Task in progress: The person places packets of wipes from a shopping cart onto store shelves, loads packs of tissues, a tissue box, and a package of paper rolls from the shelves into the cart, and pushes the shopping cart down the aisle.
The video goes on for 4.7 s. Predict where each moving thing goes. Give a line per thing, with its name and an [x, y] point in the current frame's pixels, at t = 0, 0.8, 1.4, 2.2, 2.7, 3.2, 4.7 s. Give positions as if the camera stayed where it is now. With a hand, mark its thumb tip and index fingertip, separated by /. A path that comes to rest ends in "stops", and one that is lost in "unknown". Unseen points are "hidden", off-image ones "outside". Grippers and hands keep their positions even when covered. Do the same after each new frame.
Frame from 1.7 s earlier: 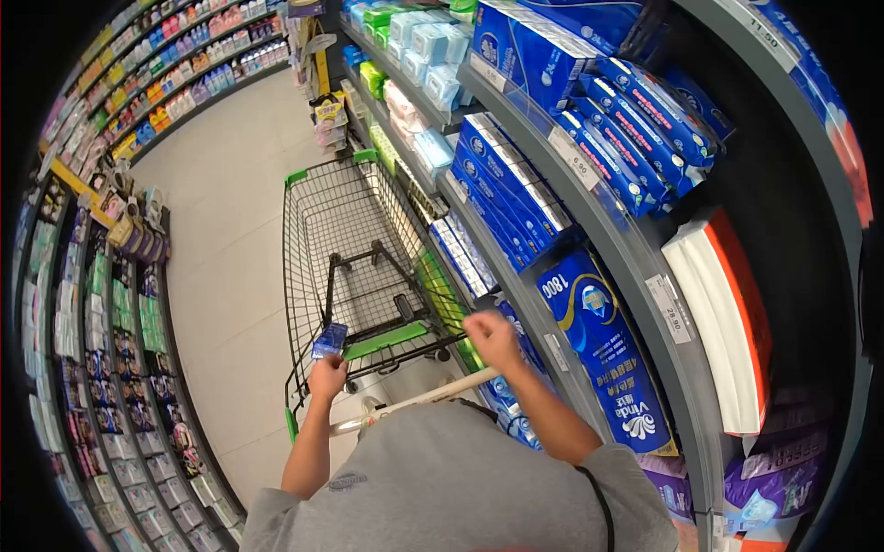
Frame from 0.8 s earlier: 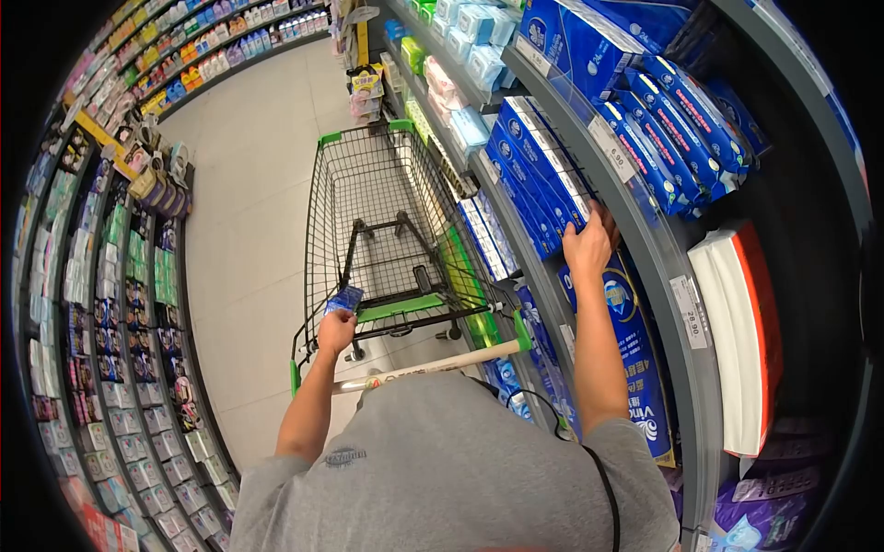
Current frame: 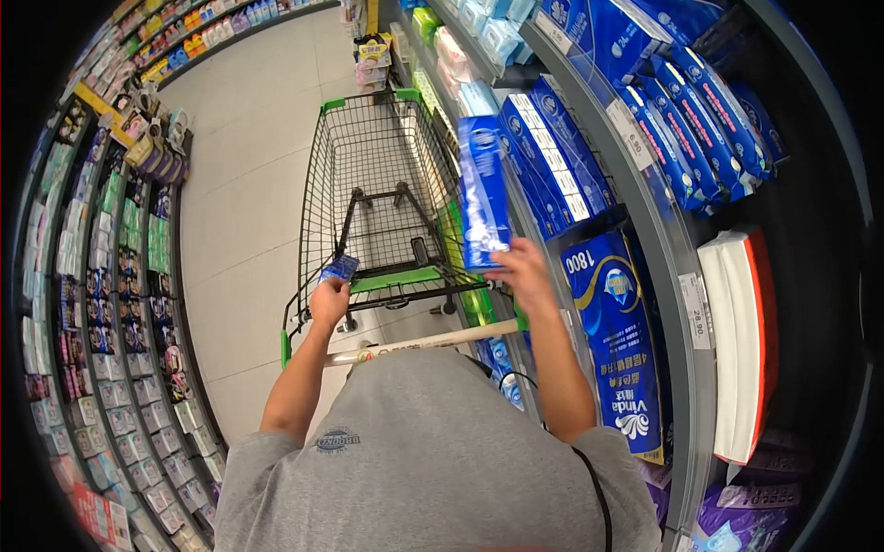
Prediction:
long blue tissue pack: [483, 190] [384, 267] [364, 276] stops
long blue tissue pack: [546, 157] [546, 157] [546, 157] [546, 157] [546, 157] [541, 155] [374, 261]
left hand: [349, 285]/[345, 285] [367, 263]/[373, 263] [356, 259]/[357, 263] [350, 274]/[340, 275] [355, 296]/[354, 296] [354, 295]/[353, 296] [358, 251]/[360, 255]
right hand: [498, 250]/[501, 242] [437, 304]/[442, 297] [453, 310]/[458, 310] [453, 313]/[459, 314] [559, 222]/[562, 220] [559, 214]/[581, 199] [451, 316]/[458, 308]

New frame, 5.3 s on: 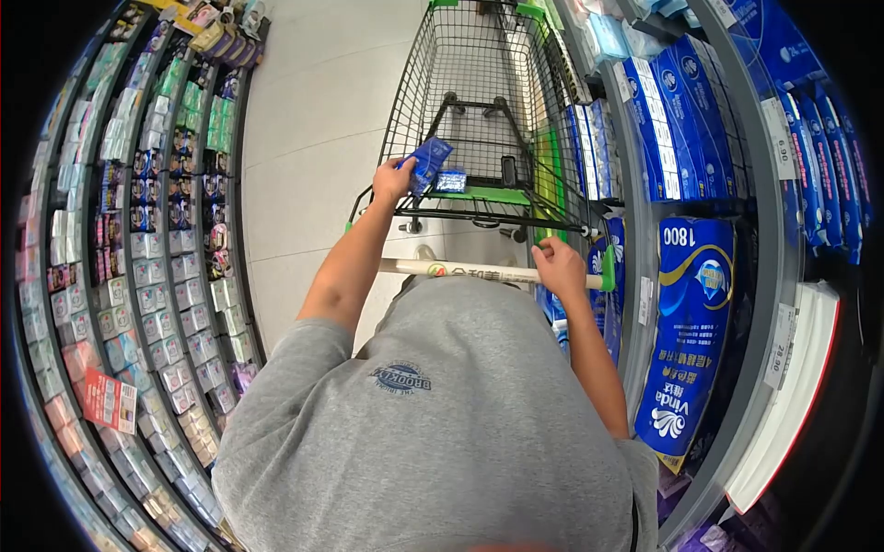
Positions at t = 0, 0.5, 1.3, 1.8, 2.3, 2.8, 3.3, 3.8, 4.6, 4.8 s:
long blue tissue pack: [652, 130] [652, 130] [658, 124] [654, 119] [651, 115] [668, 119] [520, 174] [452, 164] [445, 160] [464, 162]
left hand: [415, 159]/[406, 163] [416, 167]/[409, 170] [438, 200]/[434, 198] [438, 202]/[435, 200] [436, 201]/[433, 200] [436, 198]/[433, 198] [526, 182]/[523, 193] [450, 143]/[454, 154] [432, 156]/[428, 161] [458, 167]/[450, 162]
right hand: [536, 249]/[543, 245] [536, 248]/[543, 245] [661, 183]/[676, 176] [653, 176]/[677, 175] [650, 167]/[678, 174] [671, 178]/[697, 181] [546, 182]/[527, 189] [532, 237]/[537, 238] stops

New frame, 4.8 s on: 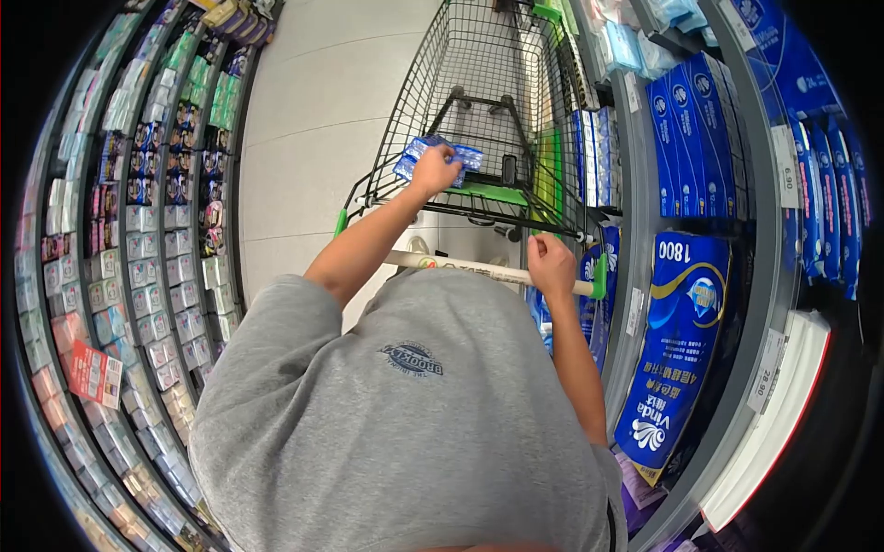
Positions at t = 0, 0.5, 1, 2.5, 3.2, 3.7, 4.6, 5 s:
blue and white wipes packet: hidden hidden hidden hidden hidden [505, 28] [452, 121] [463, 113]
left hand: [458, 162]/[451, 157] [438, 192]/[433, 194] [438, 191]/[436, 192] [437, 191]/[433, 192] [438, 188]/[432, 190] [433, 195]/[429, 196] [428, 213]/[426, 213] [427, 203]/[422, 206]
right hand: [533, 239]/[536, 243] [527, 238]/[530, 239] [603, 199]/[600, 196] unknown

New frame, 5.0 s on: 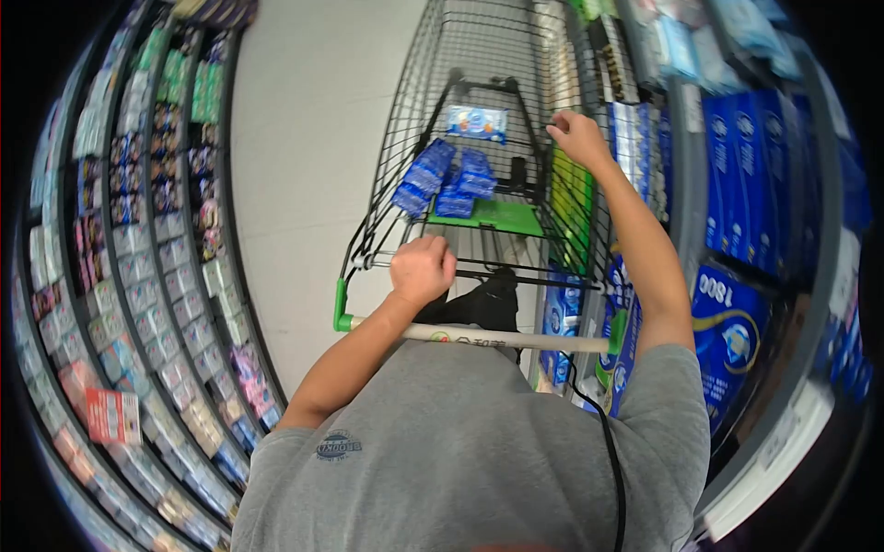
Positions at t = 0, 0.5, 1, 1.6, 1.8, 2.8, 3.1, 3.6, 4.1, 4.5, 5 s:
blue and white wipes packet: hidden hidden hidden hidden hidden hidden hidden hidden [480, 30] [513, 128] [486, 127]
left hand: [447, 250]/[441, 254] [427, 224]/[422, 223] [430, 209]/[425, 208] [438, 212]/[432, 209] [440, 212]/[435, 209] [439, 214]/[435, 210] [440, 213]/[435, 210] [442, 215]/[435, 212] [437, 231]/[431, 231] [443, 254]/[437, 257] [441, 265]/[437, 267]

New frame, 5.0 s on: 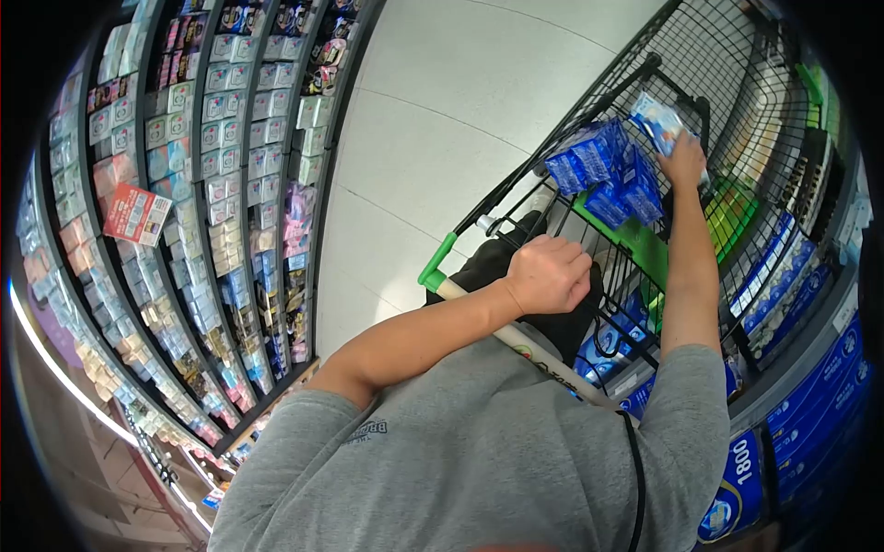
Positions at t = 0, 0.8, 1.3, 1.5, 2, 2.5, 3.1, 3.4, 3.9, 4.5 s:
left hand: [582, 270]/[577, 271] [594, 247]/[586, 244] [599, 230]/[590, 220] [600, 230]/[591, 221] stops
right hand: [662, 152]/[682, 134] [804, 333]/[813, 323] unknown

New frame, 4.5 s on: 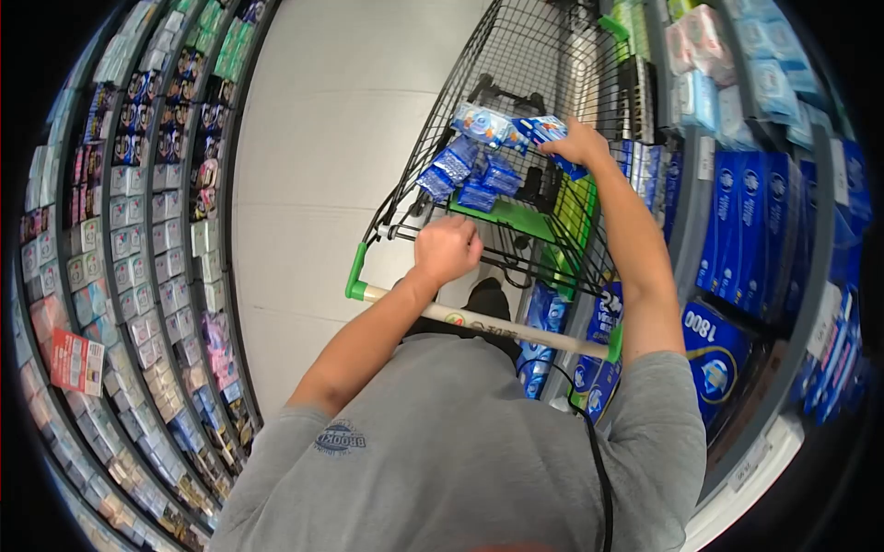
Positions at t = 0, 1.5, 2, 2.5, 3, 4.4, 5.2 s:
blue and white wipes packet: [550, 141] [480, 121] stops
left hand: [473, 237]/[469, 238] [461, 228]/[455, 228] [455, 220]/[449, 219] [459, 214]/[453, 213] stops
right hand: [543, 153]/[567, 128] [786, 222]/[792, 208] unknown

